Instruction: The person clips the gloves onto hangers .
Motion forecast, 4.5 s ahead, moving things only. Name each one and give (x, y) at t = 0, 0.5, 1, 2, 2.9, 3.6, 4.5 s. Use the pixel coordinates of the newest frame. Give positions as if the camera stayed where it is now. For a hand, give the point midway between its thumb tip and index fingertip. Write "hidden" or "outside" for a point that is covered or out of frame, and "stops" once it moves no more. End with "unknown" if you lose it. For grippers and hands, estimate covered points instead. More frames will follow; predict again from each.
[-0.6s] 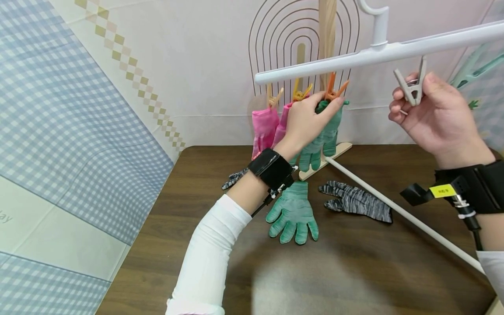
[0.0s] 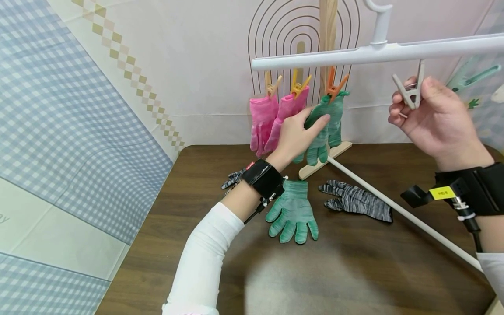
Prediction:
light grey clothespin: (411, 91) (406, 94) (405, 96) (404, 100) stops
left hand: (325, 114) (315, 134) (304, 153) (290, 174) (289, 184) (289, 192) (288, 191)
right hand: (419, 87) (414, 90) (413, 93) (410, 96) (410, 98) stops

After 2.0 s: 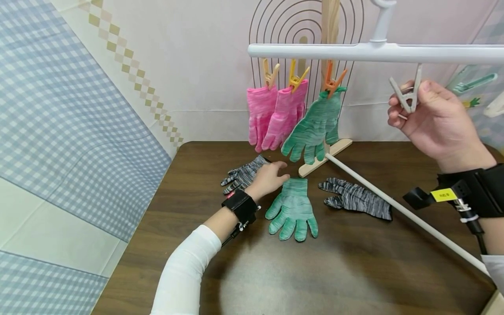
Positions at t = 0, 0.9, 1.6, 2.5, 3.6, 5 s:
green knit glove: (293, 209) (293, 209) (293, 210) (292, 213) (294, 212) (311, 196)
light grey clothespin: (408, 94) (408, 97) (408, 98) (408, 98) (405, 99) (397, 95)
left hand: (290, 170) (289, 181) (289, 188) (289, 187) (299, 182) (314, 169)

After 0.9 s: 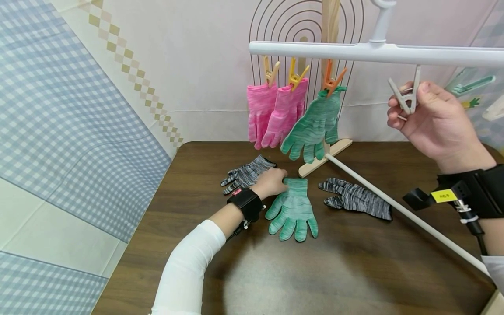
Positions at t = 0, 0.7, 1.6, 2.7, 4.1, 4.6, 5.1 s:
green knit glove: (293, 209) (293, 210) (292, 212) (294, 212) (310, 195) (316, 189) (324, 187)
light grey clothespin: (407, 95) (407, 96) (407, 97) (404, 98) (397, 93) (400, 88) (399, 88)
left hand: (289, 181) (289, 188) (288, 187) (298, 181) (314, 169) (319, 164) (326, 161)
right hand: (414, 91) (414, 92) (414, 94) (411, 95) (404, 89) (406, 80) (406, 78)

